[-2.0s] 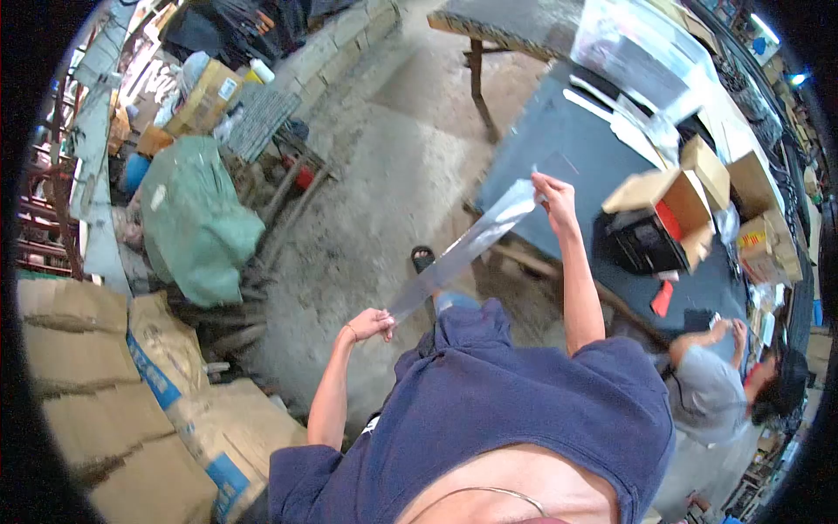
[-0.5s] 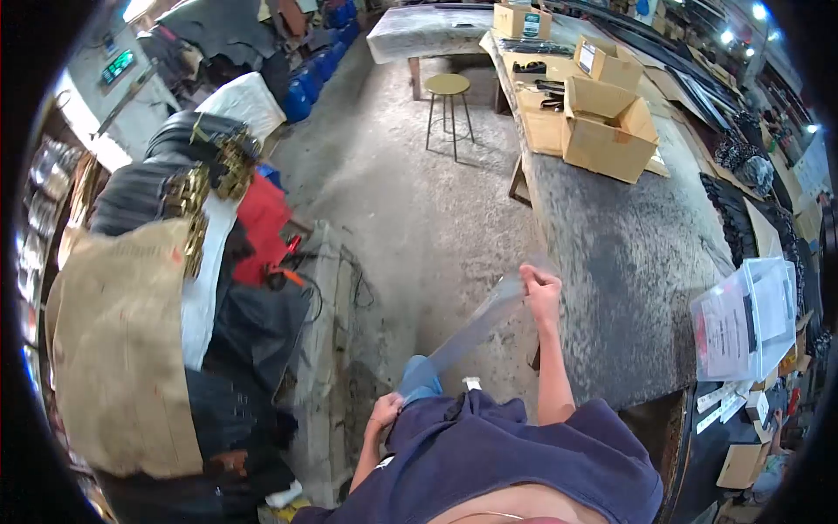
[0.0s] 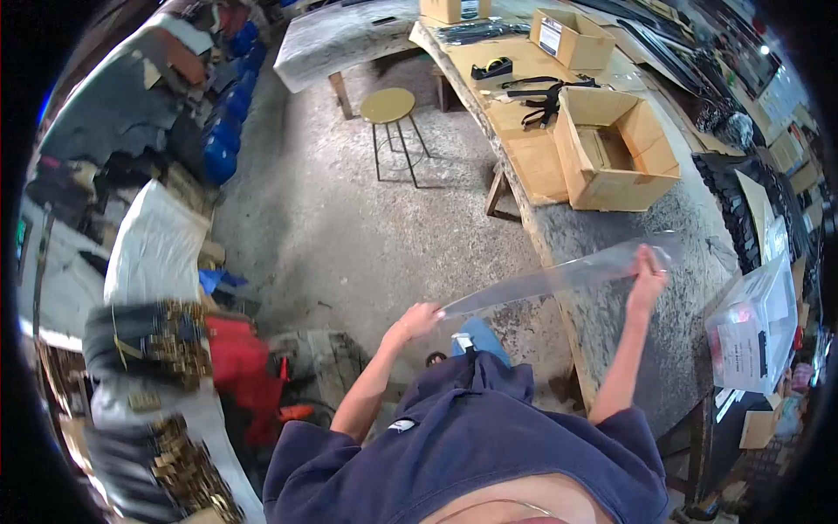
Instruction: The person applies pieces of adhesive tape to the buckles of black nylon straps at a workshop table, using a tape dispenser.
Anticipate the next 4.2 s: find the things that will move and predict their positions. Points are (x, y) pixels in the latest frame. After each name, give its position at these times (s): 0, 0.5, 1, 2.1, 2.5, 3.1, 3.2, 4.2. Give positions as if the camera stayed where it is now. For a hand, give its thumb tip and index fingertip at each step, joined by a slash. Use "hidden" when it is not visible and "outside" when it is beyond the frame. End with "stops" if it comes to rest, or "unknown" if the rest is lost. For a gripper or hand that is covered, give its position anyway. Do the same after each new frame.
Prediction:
bundle of clear plastic sleeves: (557, 278) (581, 159) (592, 140) (579, 106) (598, 143) (587, 120) stops
clear plastic sleeve: hidden hidden hidden (637, 129) (624, 105) (517, 46) (508, 41) (478, 33)
black suspenders with white tag: (537, 94) (537, 94) (537, 94) (537, 94) (537, 94) (537, 94) (537, 94) (562, 112)
left hand: (442, 314)/(438, 313) (495, 137)/(502, 135) (538, 90)/(549, 98) (582, 97)/(589, 109) (605, 151)/(614, 148) (512, 35)/(521, 41) (508, 32)/(516, 36) outside
right hand: (643, 249)/(639, 252) (639, 138)/(644, 141) (641, 159)/(643, 164) (719, 93)/(724, 103) (689, 39)/(685, 46) (514, 54)/(517, 55) (510, 48)/(512, 50) (586, 93)/(594, 103)

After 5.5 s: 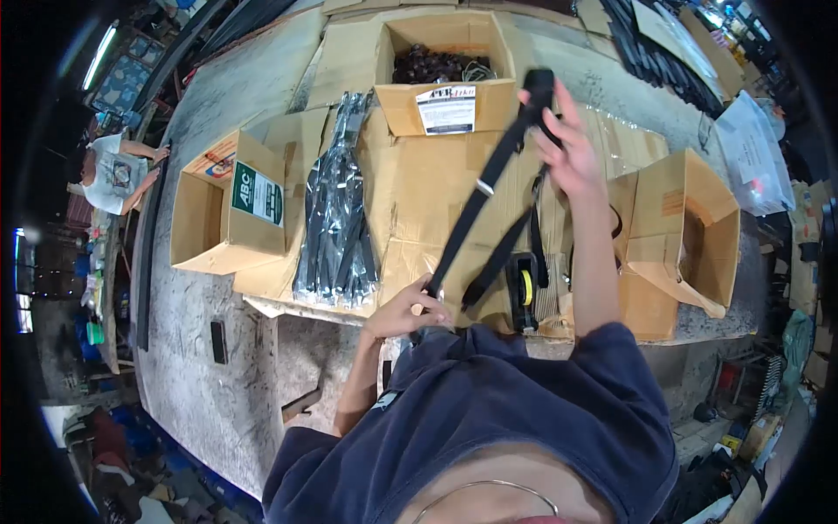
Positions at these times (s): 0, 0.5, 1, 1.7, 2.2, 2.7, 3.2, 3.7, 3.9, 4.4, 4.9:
clear plastic sleeve: (426, 304) (429, 325) (397, 318) (257, 336) (222, 344) (203, 378) (210, 383) (229, 334) (220, 332) (234, 332) (246, 328)
black suspenders with white tag: (504, 164) (459, 191) (454, 201) stops
left hand: (442, 323)/(447, 320) (434, 294)/(435, 295) (387, 288)/(379, 276) (238, 314)/(225, 301) (187, 319)/(191, 322) (148, 383)/(153, 374) (184, 358)/(179, 366) (219, 320)/(214, 316) (193, 319)/(194, 311) (210, 314)/(207, 305) (226, 311)/(218, 297)
right hand: (553, 113)/(548, 77) (462, 279)/(468, 265) (403, 307)/(400, 309) (266, 340)/(266, 338) (239, 345)/(239, 344) (181, 385)/(184, 386) (209, 371)/(211, 370) (236, 340)/(236, 339) (241, 336)/(242, 336) (252, 331)/(253, 332) (261, 329)/(262, 330)

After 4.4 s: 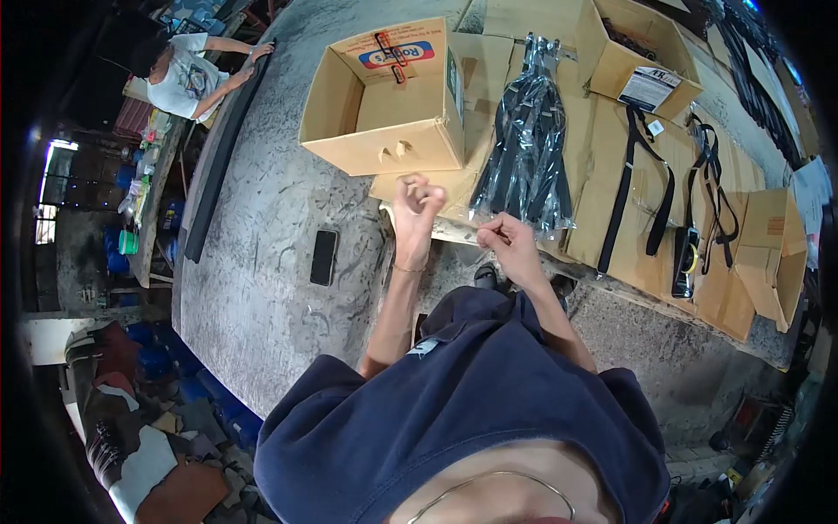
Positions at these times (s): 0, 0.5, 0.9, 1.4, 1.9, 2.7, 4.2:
clear plastic sleeve: (461, 228) (481, 226) (531, 231) (581, 239) (571, 229) (576, 224) (579, 237)
left hand: (444, 193)/(427, 181) (467, 195)/(448, 175) (505, 189)/(490, 193) (561, 188)/(540, 206) (567, 208)/(551, 186) (566, 211)/(566, 213) (574, 214)/(564, 193)
right hand: (481, 234)/(481, 235) (496, 232)/(495, 235) (542, 228)/(542, 229) (587, 227)/(585, 228) (576, 226)/(574, 228) (590, 200)/(585, 196) (586, 224)/(586, 207)

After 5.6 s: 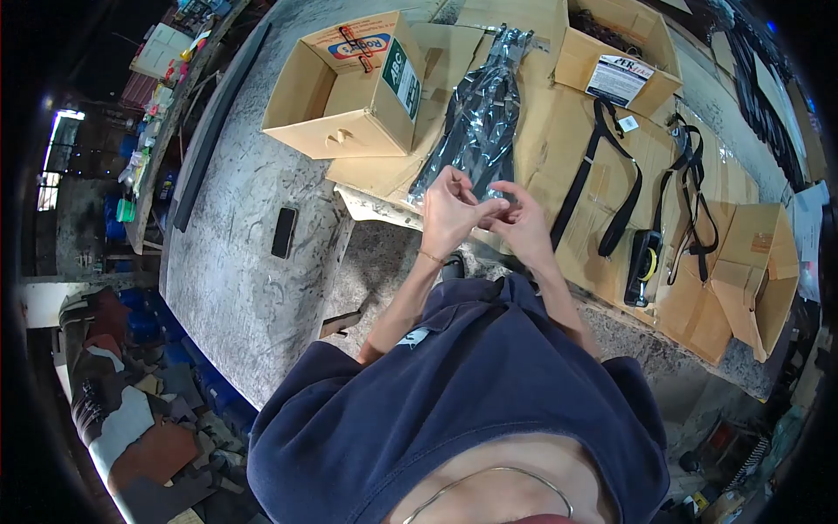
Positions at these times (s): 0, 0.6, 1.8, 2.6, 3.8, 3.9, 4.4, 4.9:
clear plastic sleeve: (487, 216) (486, 233) (521, 253) (537, 244) (540, 247) (542, 248) (549, 250) (552, 246)
black suspenders with white tag: (602, 160) (602, 160) (596, 161) (602, 153) (599, 166) (597, 166) (597, 175) (590, 179)
left hand: (495, 208)/(473, 175) (488, 208)/(484, 206) (534, 230)/(530, 228) (550, 223)/(547, 213) (566, 219)/(558, 205) (568, 228)/(561, 211) (580, 214)/(577, 199) (586, 198)/(581, 190)
right hand: (484, 219)/(493, 189) (529, 237)/(540, 231) (558, 209)/(570, 194) (562, 202)/(561, 205) (571, 207)/(561, 209) (582, 196)/(575, 199) (591, 193)/(591, 194) (589, 196)/(585, 194)

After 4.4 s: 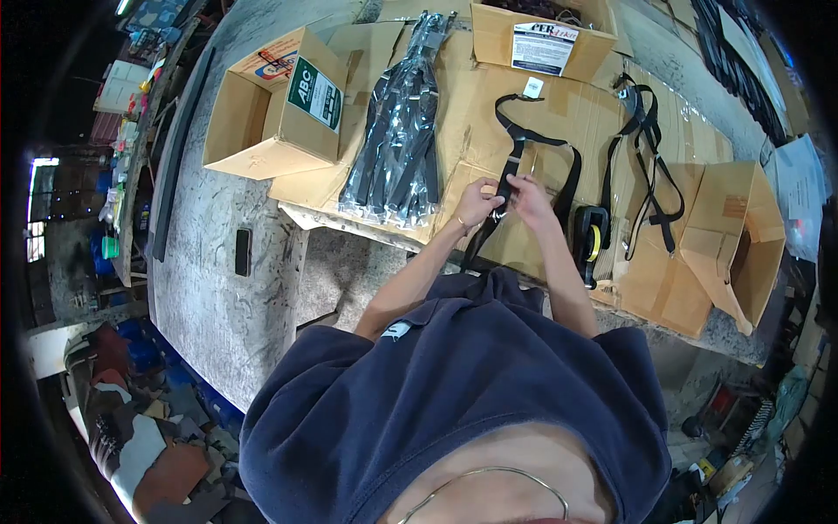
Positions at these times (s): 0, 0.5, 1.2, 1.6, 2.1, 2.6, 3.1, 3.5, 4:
clear plastic sleeve: (479, 240) (481, 236) (489, 235) (498, 222) (479, 191) (480, 178) stops
black suspenders with white tag: (524, 155) (518, 160) (520, 161) (525, 159) (506, 128) (507, 130) stops
left hand: (503, 200)/(499, 185) (505, 183)/(501, 175) (511, 185)/(507, 175) (524, 147)/(521, 140) (498, 86)/(498, 84) (509, 98)/(499, 84) (521, 271)/(526, 259) (519, 275)/(521, 263) (526, 271)/(529, 259)
right hand: (511, 176)/(513, 177) (510, 180)/(507, 178) (523, 142)/(524, 144) (532, 146)/(533, 153) (558, 226)/(555, 228) (535, 233)/(535, 239) (580, 324)/(579, 325) (733, 268)/(733, 269) (729, 275)/(729, 265)

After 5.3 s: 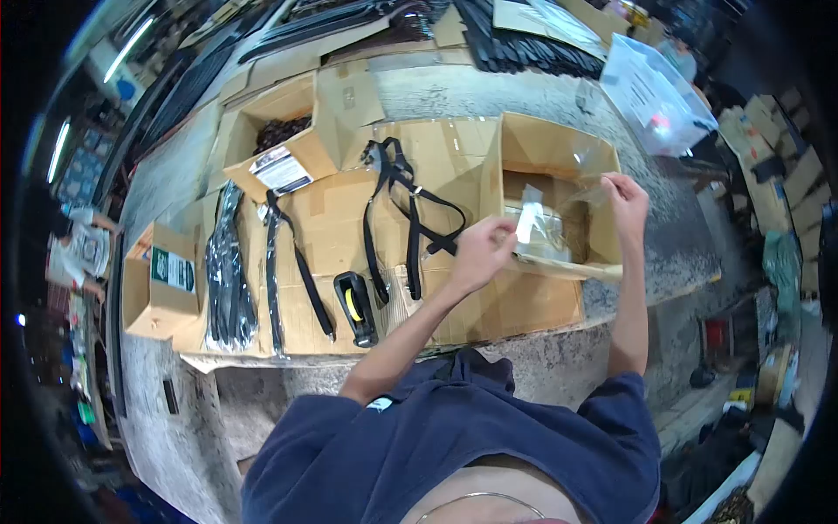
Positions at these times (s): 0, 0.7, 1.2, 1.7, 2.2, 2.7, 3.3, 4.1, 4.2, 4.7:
clear plastic sleeve: (589, 183) (548, 193) (532, 169) (280, 345) (262, 340) (231, 335) (250, 363) (263, 360) (262, 356) (274, 357)
left hand: (520, 242)/(514, 225) (556, 177)/(548, 197) (497, 123)/(491, 117) (111, 314)/(109, 300) (258, 337)/(257, 332) (228, 329)/(209, 323) (234, 344)/(220, 342) (258, 356)/(249, 336) (255, 350)/(246, 334) (271, 350)/(273, 345)
right hand: (605, 182)/(603, 178) (566, 177)/(563, 158) (567, 221)/(565, 203) (407, 348)/(405, 338) (266, 334)/(266, 328) (246, 335)/(246, 321) (267, 358)/(264, 336) (271, 364)/(268, 342) (270, 360)/(269, 344) (276, 350)/(277, 344)

